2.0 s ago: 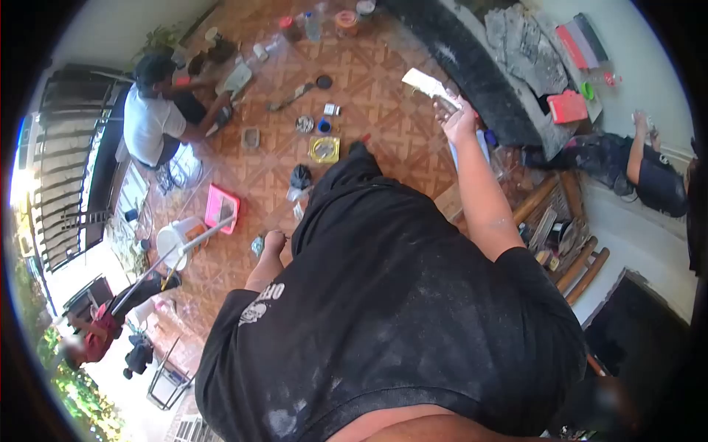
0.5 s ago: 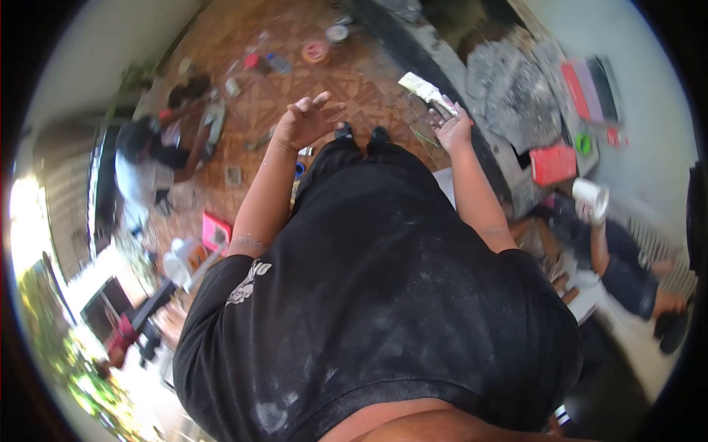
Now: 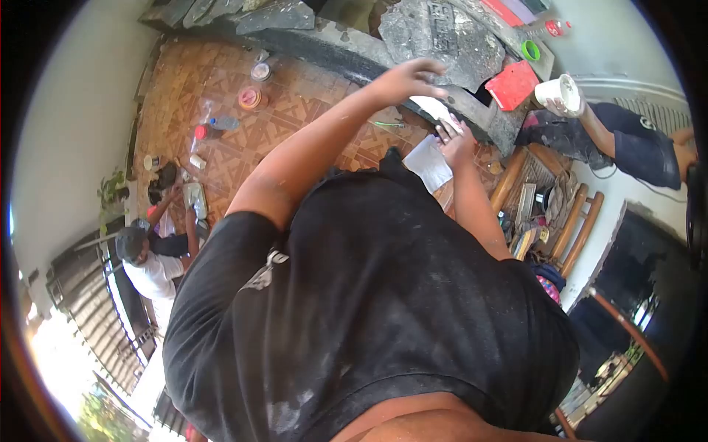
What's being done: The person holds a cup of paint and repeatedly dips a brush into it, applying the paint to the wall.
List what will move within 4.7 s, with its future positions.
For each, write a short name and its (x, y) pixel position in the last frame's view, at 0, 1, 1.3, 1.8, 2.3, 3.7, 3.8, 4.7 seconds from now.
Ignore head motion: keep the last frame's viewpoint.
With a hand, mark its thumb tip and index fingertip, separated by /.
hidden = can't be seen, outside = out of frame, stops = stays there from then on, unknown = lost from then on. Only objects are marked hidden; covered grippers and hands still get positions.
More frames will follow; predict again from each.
paintbrush with red handle: (440, 114) (504, 135) (505, 136) (508, 131) (503, 125) outside outside (204, 46)
white plastic paint cup: (560, 96) (565, 87) (573, 85) (574, 82) (566, 85) (290, 30) (279, 33) (217, 70)
left hand: (442, 95)/(443, 71) (560, 108)/(559, 75) (571, 105)/(566, 75) (571, 96)/(564, 67) (564, 98)/(556, 68) (314, 47)/(281, 17) (305, 48)/(274, 21) (239, 79)/(212, 58)
right hand: (464, 123)/(452, 115) (517, 133)/(504, 127) (519, 136)/(506, 130) (520, 130)/(507, 124) (518, 127)/(505, 119) outside outside (196, 15)/(214, 26)

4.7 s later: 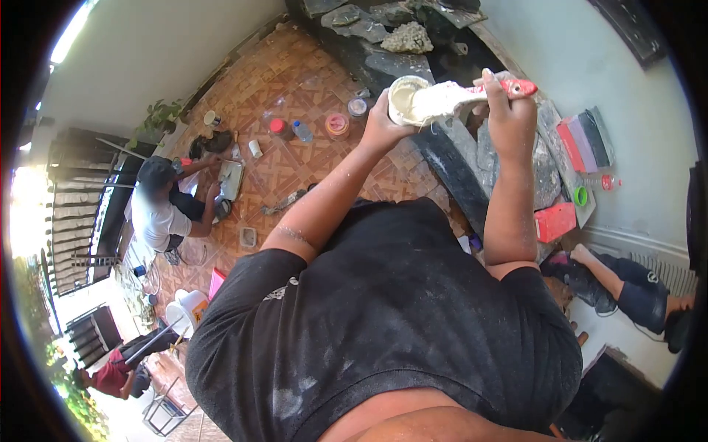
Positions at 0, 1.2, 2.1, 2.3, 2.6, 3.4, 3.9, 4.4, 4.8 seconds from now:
paintbrush with red handle: (465, 96) outside outside outside outside outside outside outside outside
white plastic paint cup: (409, 102) (438, 19) outside outside outside (270, 6) (233, 3) outside outside
left hand: (423, 125)/(408, 88) (456, 35)/(435, 8) (433, 9)/outside (412, 5)/outside (389, 5)/outside (293, 5)/outside outside outside outside
right hand: (485, 74)/(478, 89) outside outside outside outside outside outside outside outside

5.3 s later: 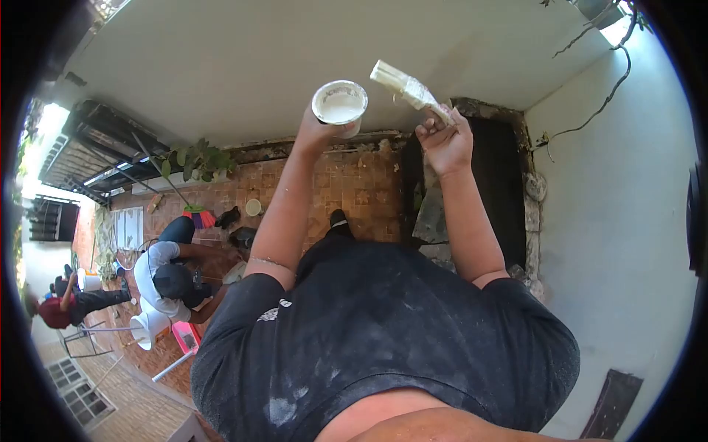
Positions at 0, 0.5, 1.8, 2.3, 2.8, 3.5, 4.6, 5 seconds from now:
paintbrush with red handle: (417, 94) (462, 48) (463, 45) (468, 31) outside outside (459, 35) (410, 13)
white plastic paint cup: (340, 106) (324, 70) (368, 37) (372, 34) (378, 39) (373, 46) (330, 59) (332, 54)
left hand: (353, 124)/(343, 92) (337, 82)/(326, 60) (381, 44)/(360, 30) (388, 41)/(366, 27) (394, 46)/(374, 33) (390, 54)/(367, 40) (349, 65)/(322, 53) (349, 62)/(325, 48)
right hand: (458, 111)/(445, 107) (475, 59)/(474, 61) (469, 43)/(470, 45) (476, 34)/(475, 37) (502, 9)/(499, 10) (504, 14)/(503, 13) (463, 38)/(465, 40) (434, 8)/(429, 10)

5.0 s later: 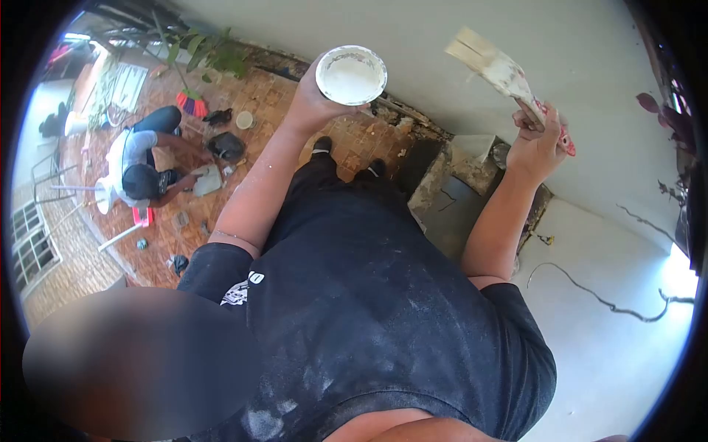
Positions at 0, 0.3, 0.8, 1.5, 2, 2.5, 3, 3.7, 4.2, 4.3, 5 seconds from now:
paintbrush with red handle: (513, 85) (410, 40) (353, 20) (439, 58) (610, 133) (569, 115) (557, 111) (617, 118) (595, 110) (623, 128) (620, 121)
white plastic paint cup: (351, 77) (343, 56) (323, 41) (343, 24) (377, 29) (411, 34) (424, 40) (454, 59) (449, 77) (447, 75) (369, 56)
left hand: (365, 106)/(349, 57) (357, 85)/(349, 36) (330, 69)/(331, 23) (351, 55)/(354, 11) (384, 56)/(382, 18) (419, 60)/(410, 20) (435, 66)/(420, 23) (463, 88)/(451, 43) (460, 104)/(448, 61) (459, 102)/(446, 60) (387, 84)/(369, 38)
right hand: (550, 112)/(541, 104) (443, 18)/(439, 33) outside/(386, 13) (485, 77)/(471, 75) (605, 148)/(604, 145) (571, 126)/(569, 130) (547, 114)/(552, 118) (601, 118)/(608, 128) (581, 115)/(588, 119) (610, 119)/(617, 125) (612, 132)/(609, 124)

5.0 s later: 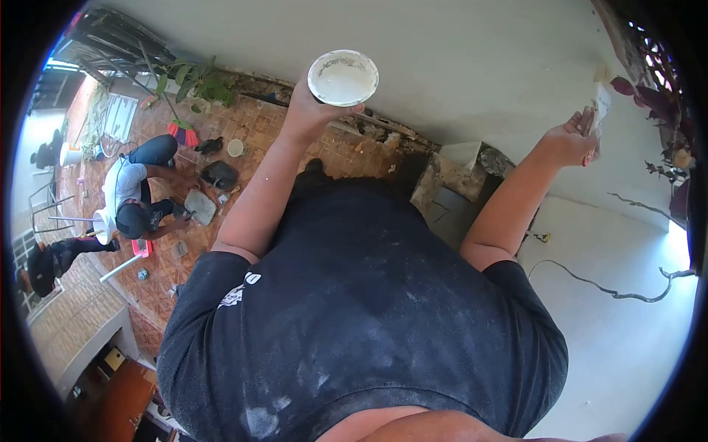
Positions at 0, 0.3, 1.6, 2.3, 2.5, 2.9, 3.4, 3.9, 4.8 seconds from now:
paintbrush with red handle: (597, 108) (485, 98) (386, 99) (541, 96) (530, 99) (559, 83) (582, 98) (527, 106) (561, 93)
white plastic paint cup: (343, 80) (319, 75) (310, 81) (318, 75) (327, 74) (340, 73) (336, 78) (324, 80) (331, 78)
left hand: (361, 105)/(341, 63) (338, 101)/(320, 57) (317, 107)/(317, 66) (331, 98)/(319, 61) (341, 98)/(330, 60) (355, 97)/(342, 58) (350, 99)/(334, 61) (340, 101)/(322, 64) (347, 101)/(327, 62)
right hand: (591, 120)/(586, 113) (503, 104)/(503, 104) (414, 111)/(406, 109) (541, 107)/(539, 111) (533, 106)/(532, 111) (553, 90)/(551, 101) (586, 104)/(580, 108) (536, 107)/(535, 115) (554, 108)/(548, 117)

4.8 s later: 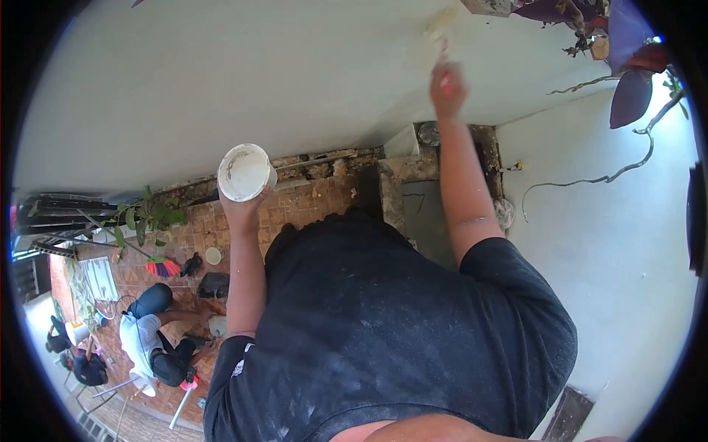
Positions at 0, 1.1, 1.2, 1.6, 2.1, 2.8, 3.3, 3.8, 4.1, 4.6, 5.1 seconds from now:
paintbrush with red handle: (444, 46) (421, 71) (448, 54) (409, 92) (476, 47) (308, 128) (215, 202) (254, 180) (301, 173) (455, 101) (490, 61)
white plastic paint cup: (246, 173) (241, 178) (242, 177) (243, 177) (244, 179) (245, 180) (226, 205) (212, 211) (234, 191) (283, 141) (328, 133)
left hand: (269, 186)/(235, 160) (265, 186)/(233, 166) (266, 186)/(234, 166) (268, 188)/(233, 167) (272, 187)/(236, 164) (268, 194)/(233, 165) (251, 218)/(220, 185) (236, 229)/(209, 190) (253, 213)/(233, 169) (301, 161)/(278, 122) (347, 150)/(319, 115)
right hand: (446, 64)/(446, 76) (443, 75)/(440, 76) (467, 67)/(461, 67) (419, 94)/(422, 97) (482, 64)/(468, 54) (357, 108)/(346, 110) (204, 190)/(219, 187) (283, 148)/(274, 162) (323, 165)/(312, 173) (473, 126)/(467, 124) (492, 69)/(491, 71)

